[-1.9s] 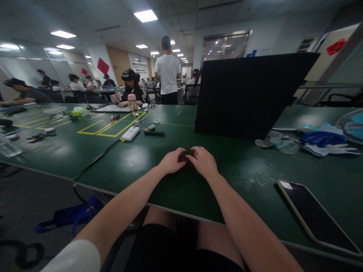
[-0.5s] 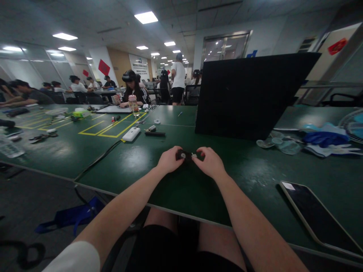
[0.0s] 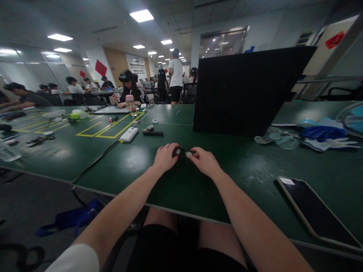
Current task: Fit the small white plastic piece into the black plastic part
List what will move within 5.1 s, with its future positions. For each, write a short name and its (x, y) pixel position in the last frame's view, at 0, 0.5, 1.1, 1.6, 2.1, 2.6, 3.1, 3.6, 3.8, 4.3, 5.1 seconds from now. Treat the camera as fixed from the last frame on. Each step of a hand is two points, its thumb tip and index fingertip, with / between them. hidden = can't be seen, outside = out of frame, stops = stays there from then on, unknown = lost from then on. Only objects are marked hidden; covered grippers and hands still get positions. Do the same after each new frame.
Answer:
black plastic part: (178, 152) (179, 154) (180, 156) (127, 150) (114, 145) (178, 146) (173, 138) (179, 155) (182, 156) stops
small white round disc: (178, 151) (182, 153) (184, 156) hidden hidden hidden hidden (188, 156) (185, 160) stops
small white pointed plastic piece: (189, 154) (188, 155) (188, 158) (136, 151) (131, 160) (162, 161) (191, 161) (194, 159) (196, 158) (199, 155) (198, 155)
left hand: (177, 155)/(179, 146) (180, 158)/(183, 149) (183, 162)/(184, 152) (129, 155)/(131, 145) (117, 148)/(113, 139) (178, 145)/(175, 142) (172, 140)/(169, 135) (181, 159)/(181, 148) (184, 163)/(184, 152) stops
right hand: (190, 157)/(190, 151) (189, 156)/(188, 156) (189, 153)/(195, 165) (193, 148)/(196, 160) (189, 152)/(193, 164) (182, 172)/(187, 160) (188, 165)/(190, 159) (190, 156)/(190, 156) (187, 158)/(185, 154) (190, 154)/(192, 154) (187, 160)/(186, 161)

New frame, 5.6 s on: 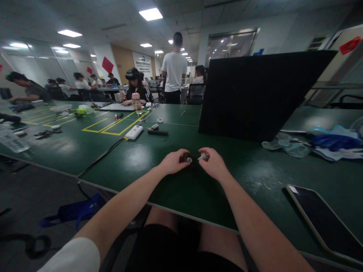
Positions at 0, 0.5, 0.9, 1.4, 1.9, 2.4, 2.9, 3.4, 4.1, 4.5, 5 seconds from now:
black plastic part: (187, 158) (185, 157) (183, 156) (183, 156) (185, 156) (184, 156) (131, 149) (141, 150) (155, 150) (191, 150) (170, 137)
small white round disc: (189, 159) (186, 158) (186, 157) (186, 157) (187, 158) (186, 158) (163, 169) (138, 182) stops
small white pointed plastic piece: (202, 156) (198, 157) (196, 161) (193, 159) (193, 159) (192, 160) (163, 158) (133, 157) hidden hidden (192, 161)
left hand: (188, 164)/(188, 153) (186, 161)/(186, 151) (186, 160)/(185, 151) (186, 161)/(186, 151) (188, 162)/(189, 152) (185, 162)/(187, 152) (130, 153)/(138, 145) unknown
right hand: (200, 159)/(198, 151) (197, 160)/(197, 154) (195, 164)/(195, 162) (195, 159)/(193, 158) (191, 160)/(194, 158) (197, 152)/(201, 166) (195, 153)/(200, 165) (193, 156)/(197, 167) (192, 156)/(196, 168) (208, 152)/(208, 162) (192, 165)/(190, 160)

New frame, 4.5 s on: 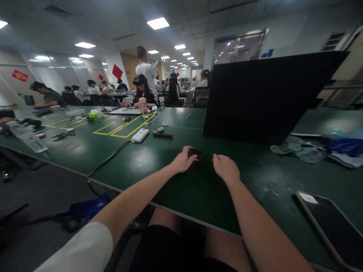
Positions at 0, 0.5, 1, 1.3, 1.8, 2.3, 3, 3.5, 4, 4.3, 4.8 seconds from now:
black plastic part: (195, 153) (174, 140) (184, 151) (189, 160) (188, 159) (188, 158) (188, 159) (185, 158) (136, 153) (126, 147) (177, 148)
small white round disc: (143, 182) (143, 182) (189, 167) (194, 160) (190, 161) (190, 160) (191, 161) (189, 161) (183, 161) (179, 162) (174, 163)
small white pointed plastic piece: hidden (196, 163) (196, 167) (203, 163) (204, 162) (199, 161) (198, 161) (195, 162) (159, 159) (140, 157) (176, 160)
left hand: (194, 153)/(190, 148) (173, 141)/(171, 139) (183, 156)/(184, 146) (192, 167)/(193, 157) (190, 164)/(191, 155) (190, 164)/(191, 154) (190, 165)/(191, 155) (188, 165)/(189, 155) (133, 157)/(141, 151) (129, 149)/(128, 141) (179, 145)/(177, 145)
right hand: (212, 155)/(212, 165) (195, 168)/(194, 162) (189, 167)/(191, 166) (196, 162)/(194, 157) (202, 161)/(200, 159) (201, 162)/(198, 158) (200, 161)/(198, 159) (205, 150)/(206, 161) (200, 155)/(202, 164) (202, 154)/(202, 163) (191, 174)/(196, 163)

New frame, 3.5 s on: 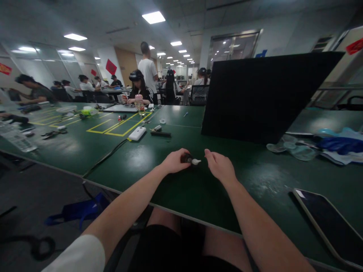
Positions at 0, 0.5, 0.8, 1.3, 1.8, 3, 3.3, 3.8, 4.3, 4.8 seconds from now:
black plastic part: (186, 158) (135, 153) (125, 146) (177, 148) (181, 143) (194, 158) stops
small white round disc: (189, 160) (183, 161) (180, 161) (174, 162) (197, 166) (196, 160) stops
small white pointed plastic piece: (196, 162) (159, 158) (139, 157) (176, 159) (206, 160) (210, 158) (205, 160) (204, 159) stops
left hand: (189, 164)/(189, 154) (132, 157)/(141, 150) (127, 148)/(126, 140) (179, 144)/(177, 145) (182, 143)/(179, 141) (195, 164)/(196, 154) stops
right hand: (207, 150)/(207, 161) (201, 155)/(203, 163) (203, 154)/(203, 162) (193, 174)/(197, 162) (203, 164)/(202, 162) (209, 162)/(205, 153) (205, 163)/(201, 153) (204, 163)/(201, 152) (203, 162)/(199, 158) (206, 160)/(202, 155)

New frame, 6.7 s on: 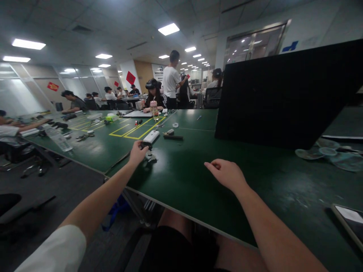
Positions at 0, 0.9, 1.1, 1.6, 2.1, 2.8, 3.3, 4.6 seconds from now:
black plastic part: (146, 145) (180, 149) (189, 150) (201, 161) (199, 158) (201, 162) (196, 159) (199, 162)
small white round disc: hidden hidden hidden (205, 162) (199, 158) (201, 162) (196, 159) (203, 162)
small white pointed plastic piece: (151, 158) (179, 165) (199, 169) (199, 169) (199, 169) (199, 169) (194, 173) (208, 164)
right hand: (207, 166)/(209, 169) (211, 176)/(215, 173) (214, 172)/(213, 170) (206, 162)/(208, 166) (209, 164)/(216, 167) (210, 171)/(210, 169) (195, 178)/(198, 176) (211, 165)/(211, 168)

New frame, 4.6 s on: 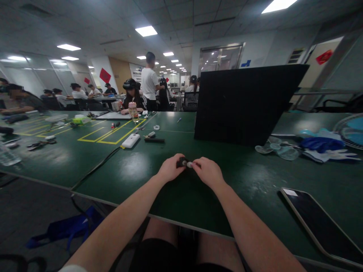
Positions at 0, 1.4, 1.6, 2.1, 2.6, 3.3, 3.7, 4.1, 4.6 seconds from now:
black plastic part: (181, 162) (145, 151) (180, 157) (192, 160) (181, 152) (190, 164) (189, 162) stops
small white round disc: (184, 162) hidden hidden hidden hidden (193, 166) (192, 164) stops
small white pointed plastic piece: (190, 165) (142, 162) hidden hidden hidden hidden (202, 162) (202, 161) (199, 162)
left hand: (184, 167)/(184, 157) (149, 151)/(144, 147) (180, 156)/(175, 151) (190, 155)/(188, 154) (186, 154)/(182, 149) (193, 170)/(193, 159) (192, 167)/(191, 158) (191, 166)/(189, 157) (190, 165)/(188, 156)
right hand: (192, 164)/(192, 167) (188, 166)/(191, 168) (184, 180)/(188, 167) (196, 168)/(196, 167) (195, 170)/(198, 167) (198, 162)/(198, 158) (200, 165)/(197, 155) (199, 163)/(196, 156) (201, 161)/(197, 156)

